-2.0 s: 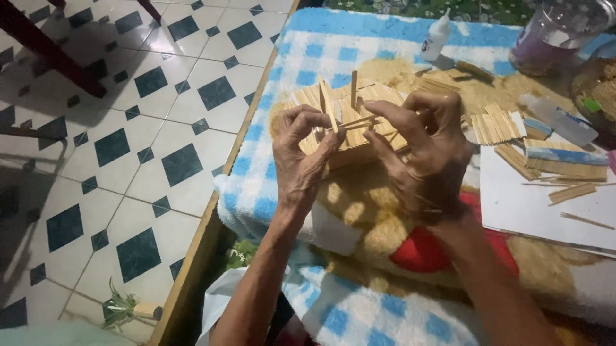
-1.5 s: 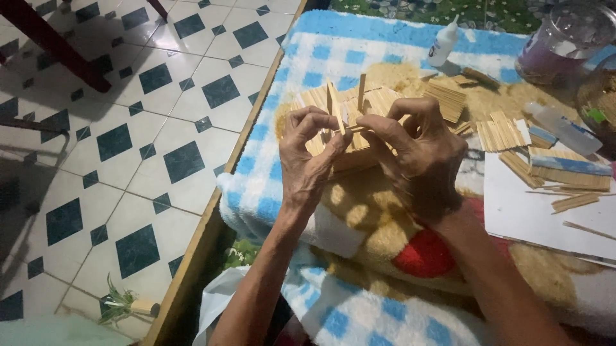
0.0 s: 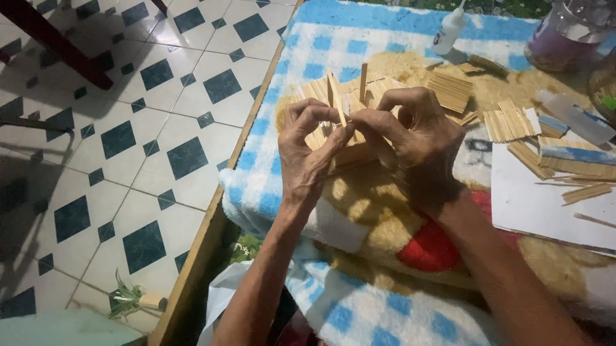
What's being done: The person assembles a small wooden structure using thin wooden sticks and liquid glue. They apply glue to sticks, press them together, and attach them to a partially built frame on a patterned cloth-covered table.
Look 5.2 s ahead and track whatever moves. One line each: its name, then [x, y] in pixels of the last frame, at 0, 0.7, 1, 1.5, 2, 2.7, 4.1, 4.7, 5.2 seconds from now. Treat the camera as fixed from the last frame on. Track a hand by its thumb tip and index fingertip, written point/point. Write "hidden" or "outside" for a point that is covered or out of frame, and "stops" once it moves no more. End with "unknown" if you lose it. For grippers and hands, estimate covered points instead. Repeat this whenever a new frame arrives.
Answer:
short thin wooden stick: hidden [372, 116] [373, 114] [370, 117] [369, 115] [369, 113] [358, 120] [356, 117] [355, 116]
left hand: [348, 127]/[341, 121] [352, 125]/[343, 122] [357, 121]/[343, 117] [354, 119]/[342, 115] [354, 120]/[342, 117] [353, 122]/[342, 117] [346, 126]/[338, 121] [344, 125]/[334, 116] [338, 140]/[326, 120]
right hand: [354, 113]/[361, 111] [389, 146]/[385, 136] [375, 126]/[369, 135] [369, 119]/[364, 125] [367, 124]/[363, 134] [366, 121]/[367, 129] [349, 119]/[361, 113] [352, 114]/[360, 109] [353, 112]/[362, 107]

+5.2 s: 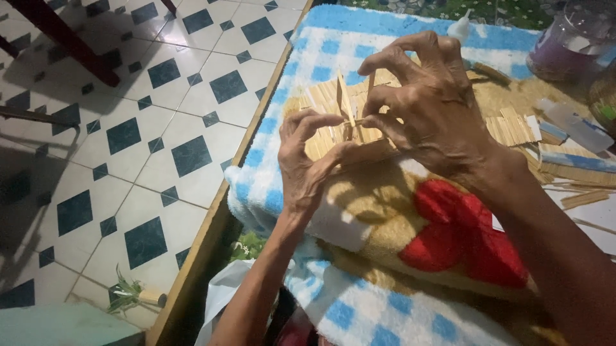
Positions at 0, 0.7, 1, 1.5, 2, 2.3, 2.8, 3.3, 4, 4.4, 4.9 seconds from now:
left hand: [351, 144]/[339, 124] [322, 153]/[322, 151] [341, 145]/[330, 136] [348, 134]/[334, 125] [349, 131]/[340, 127] [348, 131]/[340, 129] [353, 131]/[343, 128] [338, 140]/[338, 127] [266, 150]/[268, 137] [271, 148]/[274, 139] [274, 149]/[281, 140]
right hand: [365, 117]/[374, 112] [374, 128]/[383, 122] [366, 128]/[376, 122] [365, 127]/[372, 121] [364, 129]/[374, 119] [365, 124]/[372, 120] [362, 121]/[373, 120] [378, 97]/[383, 95] [357, 124]/[377, 115] [361, 122]/[376, 121] [362, 120]/[374, 119]

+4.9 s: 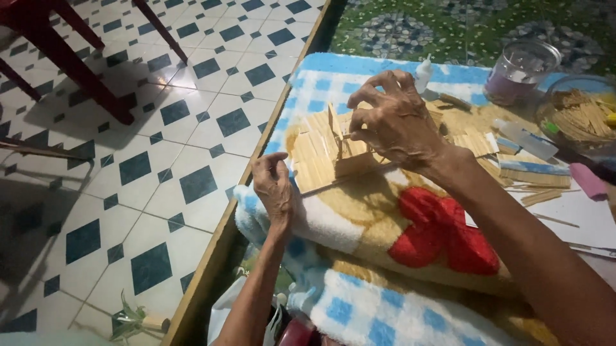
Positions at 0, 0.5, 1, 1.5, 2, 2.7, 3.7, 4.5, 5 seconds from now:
left hand: [280, 162]/[286, 155] [278, 163]/[285, 158] [278, 163]/[285, 158] [281, 164]/[288, 156] [280, 164]/[287, 158] [284, 166]/[290, 158] [294, 156]/[296, 157] [287, 163]/[295, 160] [285, 164]/[291, 157]
right hand: [349, 133]/[359, 132] [351, 137]/[360, 132] [350, 137]/[360, 130] [348, 135]/[356, 131] [349, 137]/[351, 129] [346, 142]/[355, 123] [370, 114]/[369, 124] [360, 116]/[365, 115] [348, 135]/[359, 128]

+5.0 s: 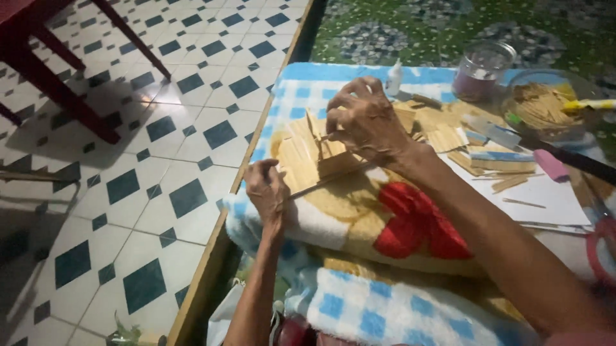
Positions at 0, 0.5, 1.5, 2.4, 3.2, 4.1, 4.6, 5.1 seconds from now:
left hand: [271, 168]/[276, 161] [308, 151]/[303, 145] [329, 142]/[318, 143] stops
right hand: [328, 137]/[337, 130] [330, 138]/[339, 129] [329, 139]/[338, 132] [354, 132]/[358, 126] [358, 152]/[350, 145] [390, 213]/[389, 214] [391, 212]/[390, 213] [359, 167]/[349, 142]

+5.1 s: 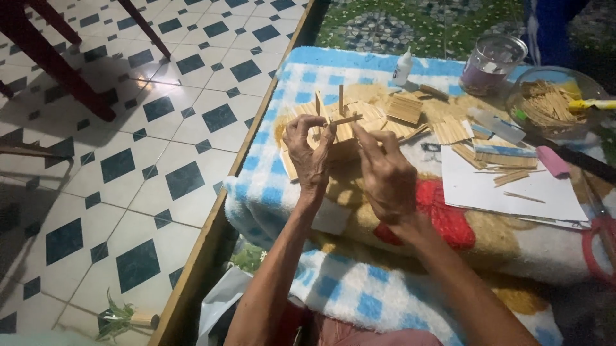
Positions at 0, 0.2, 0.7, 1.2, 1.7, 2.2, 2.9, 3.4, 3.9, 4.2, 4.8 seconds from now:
left hand: [336, 124]/[325, 123] [335, 123]/[325, 123] [336, 124]/[325, 123] [335, 126]/[325, 124] [335, 126]/[325, 125] [335, 127]/[325, 127] [331, 129]/[324, 127] [328, 128]/[327, 126] [324, 126]/[328, 123] stops
right hand: [363, 149]/[355, 122] [360, 149]/[348, 119] [368, 121]/[371, 103] [350, 116]/[354, 109] [346, 120]/[352, 113] [343, 121]/[351, 114] [342, 121]/[351, 115] [347, 117]/[355, 113] stops

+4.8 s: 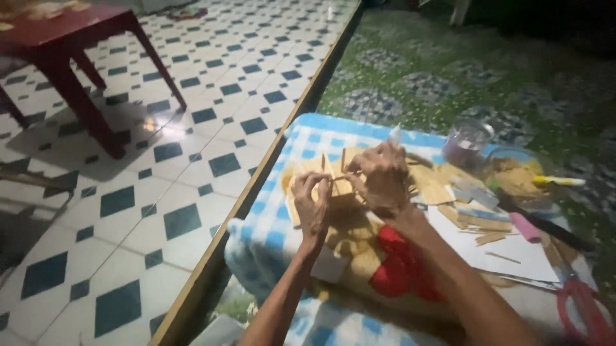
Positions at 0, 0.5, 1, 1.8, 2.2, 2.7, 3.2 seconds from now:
left hand: [325, 181]/[329, 180] [324, 179]/[329, 177] [323, 180]/[328, 177] [278, 182]/[283, 176] [276, 195]/[281, 189] [281, 194]/[286, 190] [290, 196]/[290, 193]
right hand: [349, 177]/[354, 171] [343, 177]/[351, 172] [345, 177]/[349, 169] [468, 265]/[474, 249] [555, 339]/[556, 329] outside outside

